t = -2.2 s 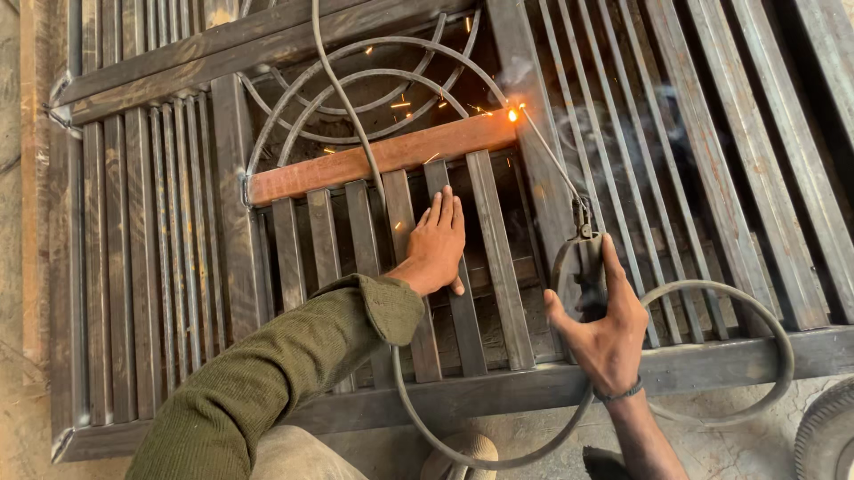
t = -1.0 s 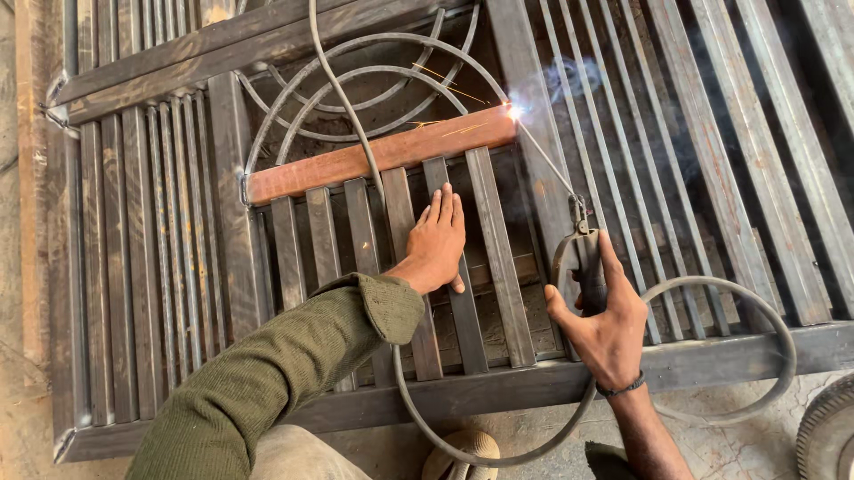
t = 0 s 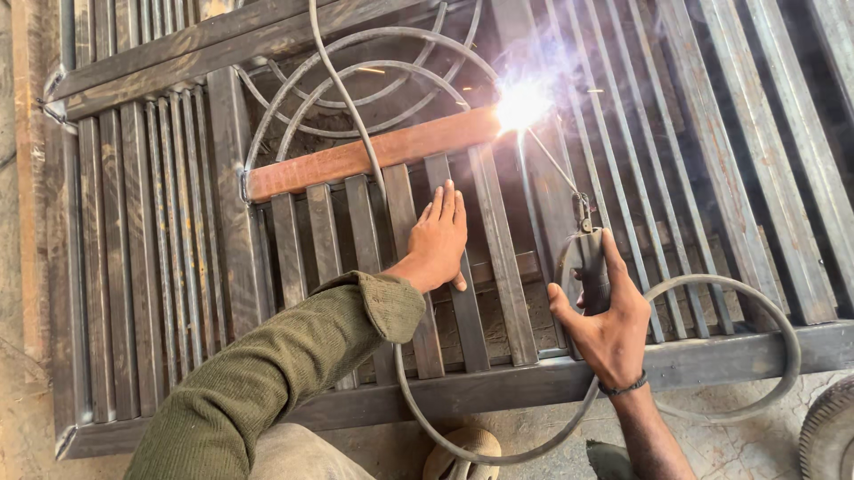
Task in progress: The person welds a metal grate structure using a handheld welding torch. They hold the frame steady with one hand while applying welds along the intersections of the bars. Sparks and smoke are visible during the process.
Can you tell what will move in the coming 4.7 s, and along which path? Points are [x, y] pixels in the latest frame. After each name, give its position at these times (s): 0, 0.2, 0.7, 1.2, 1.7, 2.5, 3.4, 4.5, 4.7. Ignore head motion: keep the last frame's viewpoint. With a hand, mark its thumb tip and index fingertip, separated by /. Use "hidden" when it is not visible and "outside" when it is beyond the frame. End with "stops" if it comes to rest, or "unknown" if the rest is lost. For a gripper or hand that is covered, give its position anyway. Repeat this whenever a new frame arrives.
left hand: [456, 278]/[458, 186] [454, 292]/[448, 199] [456, 269]/[456, 191] [458, 269]/[458, 190] [455, 276]/[456, 193] [460, 254]/[458, 186] [460, 268]/[461, 185] [456, 268]/[457, 194] [462, 257]/[460, 186]

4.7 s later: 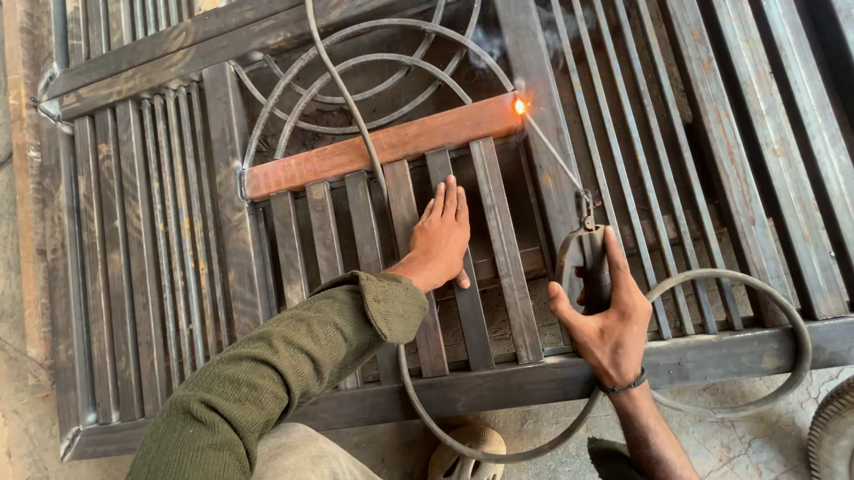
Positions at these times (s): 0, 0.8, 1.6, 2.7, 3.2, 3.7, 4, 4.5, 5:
left hand: [465, 252]/[462, 180] [454, 265]/[457, 191] [455, 277]/[457, 190] [457, 286]/[459, 192] [463, 249]/[463, 180] [459, 262]/[460, 186] [459, 277]/[460, 188] stops

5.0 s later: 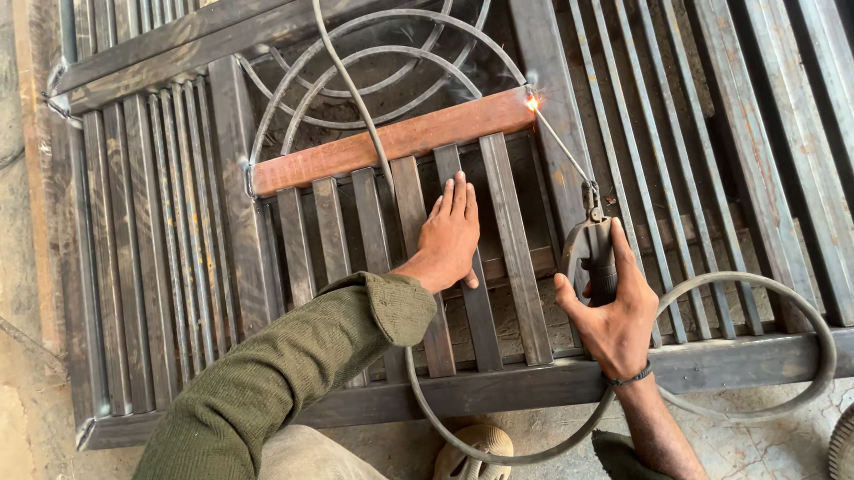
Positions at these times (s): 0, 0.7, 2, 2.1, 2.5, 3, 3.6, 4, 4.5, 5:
left hand: [468, 271]/[469, 181] [465, 268]/[466, 187] [463, 279]/[466, 190] [459, 288]/[463, 192] [462, 281]/[464, 195] [464, 272]/[465, 190] [469, 257]/[468, 185] [465, 277]/[467, 188] stops

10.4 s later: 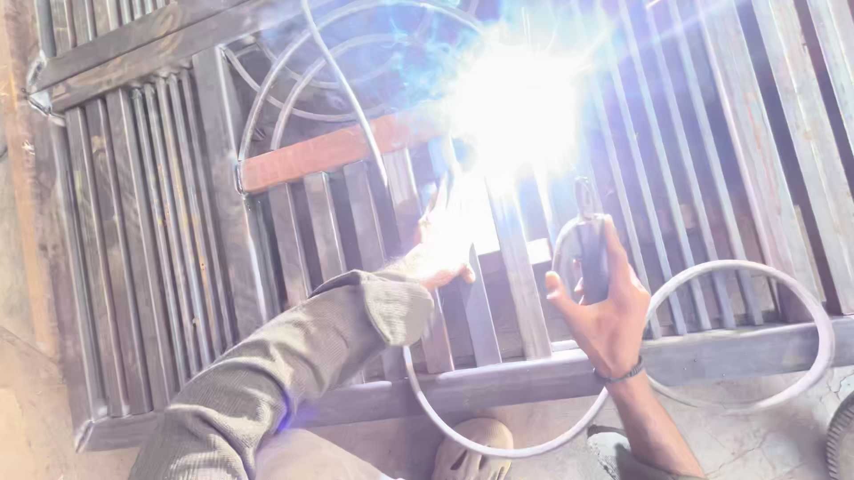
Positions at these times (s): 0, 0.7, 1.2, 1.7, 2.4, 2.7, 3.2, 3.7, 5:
black welding electrode holder with rod and cable: [588, 247] [585, 246] [584, 248] [590, 241] [583, 239] [581, 234] [581, 231] [585, 231] [575, 225]
right hand: [551, 282]/[611, 220] [548, 283]/[605, 219] [549, 278]/[609, 220] [549, 272]/[613, 210] [546, 268]/[607, 207] [544, 263]/[604, 202] [543, 261]/[602, 200] [543, 262]/[608, 198] [535, 253]/[594, 191]

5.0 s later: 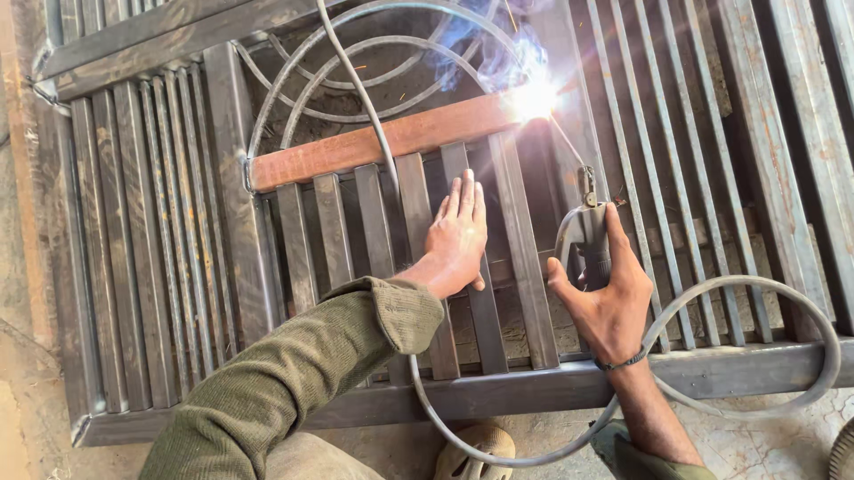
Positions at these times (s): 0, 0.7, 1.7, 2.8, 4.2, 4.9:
black welding electrode holder with rod and cable: [591, 236] [594, 234] [596, 234] outside outside outside
left hand: [469, 292]/[470, 184] [478, 291]/[466, 185] [475, 296]/[473, 185] [482, 290]/[488, 194] [525, 337]/[553, 287] [517, 323]/[552, 293]
right hand: [549, 262]/[613, 202] [554, 264]/[615, 203] [555, 261]/[624, 201] outside outside outside

